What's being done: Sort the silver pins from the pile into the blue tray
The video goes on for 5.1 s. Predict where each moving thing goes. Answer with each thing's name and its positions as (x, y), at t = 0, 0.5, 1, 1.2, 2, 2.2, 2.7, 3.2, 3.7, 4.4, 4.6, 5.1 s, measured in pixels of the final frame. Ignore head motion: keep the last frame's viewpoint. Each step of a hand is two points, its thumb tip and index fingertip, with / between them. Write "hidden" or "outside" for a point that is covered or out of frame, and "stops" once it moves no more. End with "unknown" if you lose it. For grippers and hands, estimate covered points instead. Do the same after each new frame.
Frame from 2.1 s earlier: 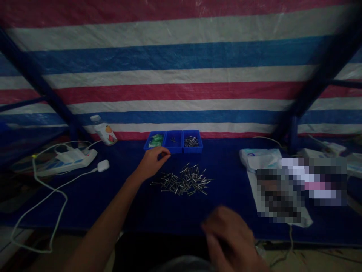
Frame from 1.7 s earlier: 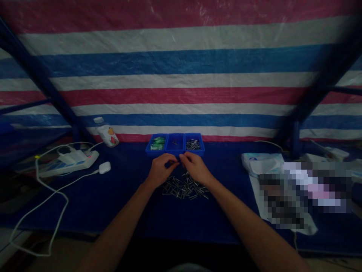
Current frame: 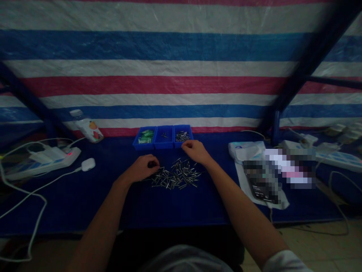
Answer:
silver pin: hidden (178, 160) (178, 157) (176, 153) (178, 142) (180, 140) hidden hidden hidden hidden hidden hidden
silver pin: hidden hidden hidden hidden hidden hidden hidden hidden (163, 162) (171, 150) (184, 139) (182, 138)
left hand: (158, 167)/(159, 168) (158, 167)/(159, 167) (158, 167)/(160, 166) (158, 167)/(160, 166) (157, 167)/(159, 166) (155, 168)/(159, 166) (155, 168)/(157, 167) (156, 169)/(158, 168) (158, 166)/(160, 164) (158, 162)/(160, 158) (157, 162)/(159, 159) (157, 164)/(159, 162)
right hand: (183, 146)/(181, 149) (180, 159)/(178, 161) (178, 158)/(177, 158) (178, 155)/(174, 152) (179, 144)/(178, 142) (181, 141)/(181, 137) (193, 132)/(193, 139) (181, 143)/(181, 147) (164, 161)/(167, 164) (176, 145)/(178, 150) (184, 138)/(185, 145) (182, 139)/(182, 139)

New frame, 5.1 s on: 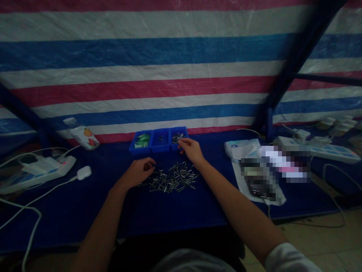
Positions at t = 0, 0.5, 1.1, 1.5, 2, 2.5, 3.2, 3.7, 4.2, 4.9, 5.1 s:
silver pin: hidden hidden hidden hidden hidden (161, 168) (159, 158) (159, 159) (158, 159) (178, 149) hidden
left hand: (154, 168)/(156, 166) (154, 173)/(156, 172) (156, 169)/(157, 171) (157, 170)/(158, 172) (156, 168)/(157, 170) (155, 166)/(156, 168) (156, 160)/(155, 158) (158, 159)/(155, 166) (159, 161)/(156, 169) (157, 166)/(155, 166) (157, 169)/(155, 167)
right hand: (178, 141)/(178, 141) (159, 177)/(160, 171) (162, 171)/(160, 170) (163, 169)/(160, 168) (166, 167)/(159, 167) (164, 167)/(163, 168) (165, 152)/(164, 159) (163, 156)/(162, 161) (161, 164)/(152, 157) (179, 138)/(183, 146) (178, 138)/(178, 144)

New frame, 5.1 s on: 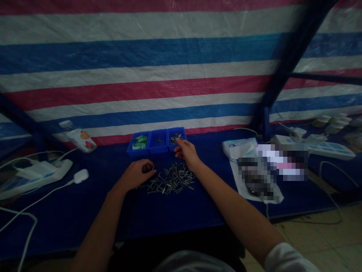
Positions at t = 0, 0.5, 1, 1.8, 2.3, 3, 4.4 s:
silver pin: hidden hidden (156, 162) (154, 159) (155, 161) (170, 150) hidden
left hand: (156, 170)/(154, 168) (154, 166)/(153, 168) (158, 165)/(156, 164) (153, 159)/(149, 161) (156, 164)/(153, 161) (136, 151)/(143, 147) (149, 171)/(151, 168)
right hand: (176, 139)/(176, 145) (162, 158)/(161, 159) (156, 161)/(158, 166) (157, 161)/(154, 155) (158, 162)/(149, 160) (174, 140)/(177, 150) (166, 166)/(162, 164)

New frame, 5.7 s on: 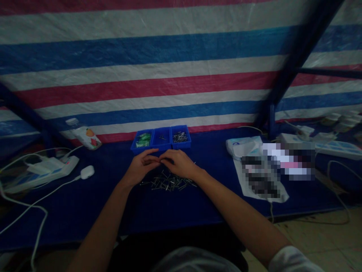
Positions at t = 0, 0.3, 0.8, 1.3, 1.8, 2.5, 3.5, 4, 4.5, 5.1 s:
pile of silver pins: (173, 181) (173, 181) (173, 181) (171, 177) (167, 175) (170, 176) stops
silver pin: (159, 159) (162, 153) (176, 142) hidden hidden hidden hidden hidden hidden hidden
silver pin: hidden hidden hidden hidden hidden hidden hidden (166, 153) (165, 154) (165, 143)
left hand: (160, 163)/(159, 150) (157, 158)/(156, 149) (148, 157)/(147, 154) (153, 203)/(151, 174) (168, 189)/(165, 162) (159, 160)/(161, 150) (157, 173)/(158, 174) (167, 156)/(163, 156) (163, 155)/(161, 155) (148, 146)/(151, 149)
right hand: (163, 161)/(157, 161) (164, 153)/(165, 158) (176, 144)/(175, 144) (169, 197)/(168, 165) (165, 181)/(165, 165) (184, 157)/(178, 158) (163, 156)/(164, 161) (166, 152)/(170, 159) (166, 154)/(166, 156) (168, 143)/(169, 149)

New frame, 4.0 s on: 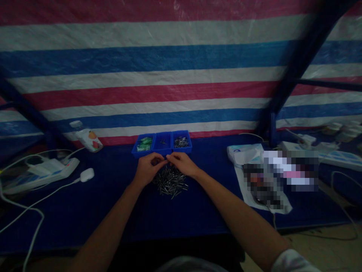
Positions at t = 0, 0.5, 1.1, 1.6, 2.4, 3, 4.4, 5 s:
silver pin: (166, 159) (166, 160) (166, 148) hidden hidden hidden hidden hidden
silver pin: hidden hidden hidden hidden (169, 163) (172, 150) hidden hidden
left hand: (167, 161)/(164, 161) (164, 161)/(162, 160) (149, 151)/(152, 154) (162, 164)/(163, 164) (163, 166)/(165, 165) (163, 166)/(165, 164) (161, 167)/(162, 168) (163, 161)/(163, 158)
right hand: (167, 157)/(170, 164) (166, 160)/(167, 161) (169, 148)/(169, 155) (174, 166)/(166, 166) (172, 163)/(169, 163) (174, 148)/(173, 145) (166, 165)/(165, 164) (166, 164)/(162, 162)

